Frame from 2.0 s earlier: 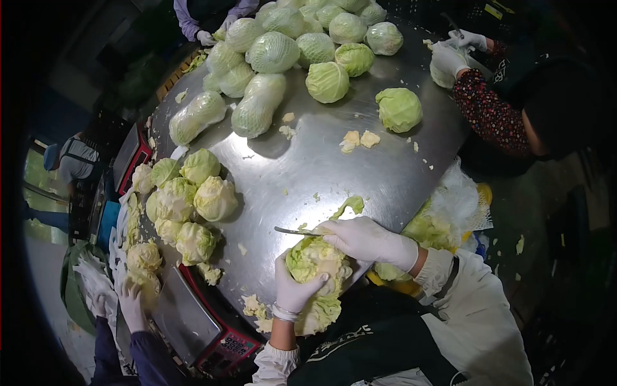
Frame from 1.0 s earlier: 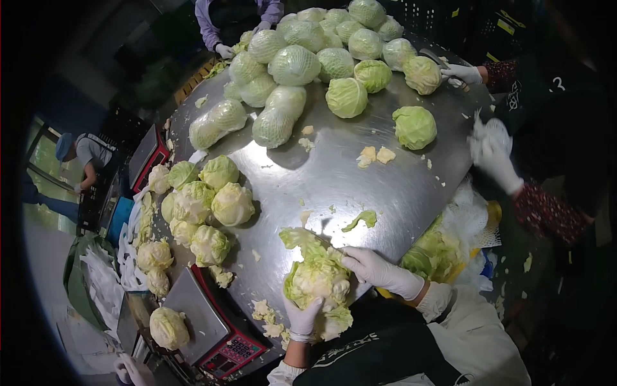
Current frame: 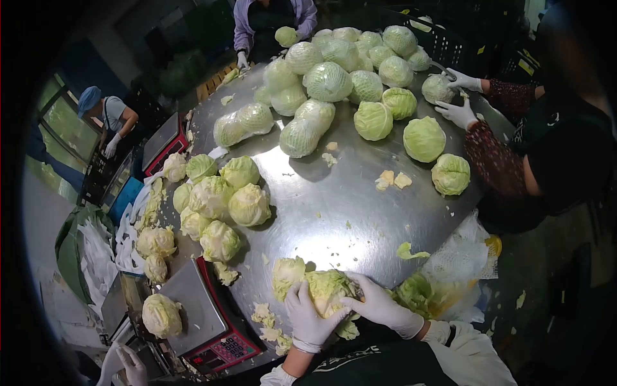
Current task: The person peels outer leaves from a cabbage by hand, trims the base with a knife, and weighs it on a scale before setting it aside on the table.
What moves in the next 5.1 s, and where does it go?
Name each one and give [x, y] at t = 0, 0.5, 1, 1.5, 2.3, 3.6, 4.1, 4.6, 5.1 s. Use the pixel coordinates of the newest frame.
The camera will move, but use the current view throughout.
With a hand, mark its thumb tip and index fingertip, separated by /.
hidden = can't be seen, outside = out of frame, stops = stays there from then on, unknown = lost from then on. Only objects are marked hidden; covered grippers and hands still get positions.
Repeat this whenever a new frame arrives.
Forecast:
pale green cabbage: [328, 293] [334, 293] [333, 291] [322, 314] [328, 320] [169, 240] [176, 247] [181, 248] [181, 248]
pale green cabbage: [450, 175] [450, 175] [450, 175] [450, 175] [450, 175] [450, 175] [460, 175] [413, 218] [364, 283]
curved knife: [344, 251] [336, 263] [337, 256] [337, 249] [322, 259] [404, 262] [440, 178] [412, 237] [404, 250]
bunch of outer cabbage leaves: [289, 277] [289, 277] [289, 277] [338, 277] [326, 278] [426, 305] [426, 305] [426, 305] hidden
left hand: [347, 307]/[309, 282] [356, 306]/[317, 282] [355, 306]/[318, 280] [338, 334]/[304, 310] [347, 339]/[316, 318] [153, 240]/[167, 234] [173, 236]/[162, 236] [277, 235]/[264, 217] [363, 299]/[344, 263]
right hand: [344, 298]/[352, 270] [356, 285]/[354, 260] [353, 275]/[350, 255] [349, 267]/[356, 244] [339, 278]/[343, 271] [414, 284]/[417, 271] [450, 198]/[458, 180] [411, 257]/[414, 243] [390, 274]/[386, 264]

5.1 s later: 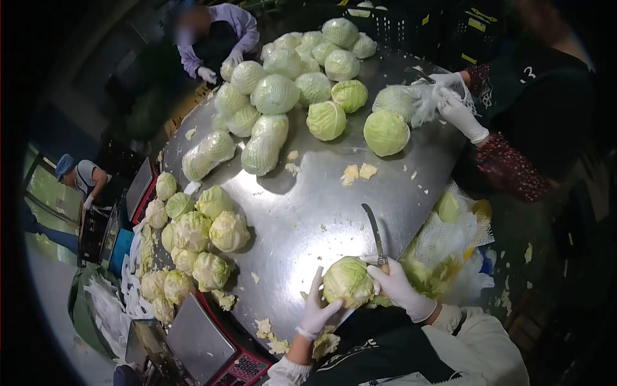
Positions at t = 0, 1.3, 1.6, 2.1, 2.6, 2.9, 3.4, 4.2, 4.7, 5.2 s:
pale green cabbage: [348, 282] [328, 288] [325, 287] [319, 295] [319, 301] [298, 317] [301, 317] [318, 302] [297, 319] [316, 308]
curved knife: [377, 241] [334, 274] [327, 270] [331, 292] [330, 251] [336, 289] [326, 290] [312, 291] [377, 227] [330, 262]
bunch of outer cabbage leaves: hidden hidden hidden hidden [334, 268] [327, 298] [411, 239] hidden hidden hidden
left hand: [346, 298]/[322, 267] [334, 284]/[308, 278] [326, 282]/[304, 277] [312, 294]/[295, 287] [320, 306]/[295, 290] [289, 326]/[276, 311] [308, 327]/[279, 303] [334, 307]/[298, 294] [310, 332]/[276, 323] [334, 317]/[296, 312]
right hand: [368, 268]/[364, 259] [358, 294]/[361, 283] [354, 281]/[351, 266] [356, 302]/[348, 281] [352, 264]/[345, 253] [357, 294]/[345, 279] [411, 266]/[412, 245] [338, 299]/[326, 281] [382, 245]/[386, 223] [335, 301]/[327, 286]

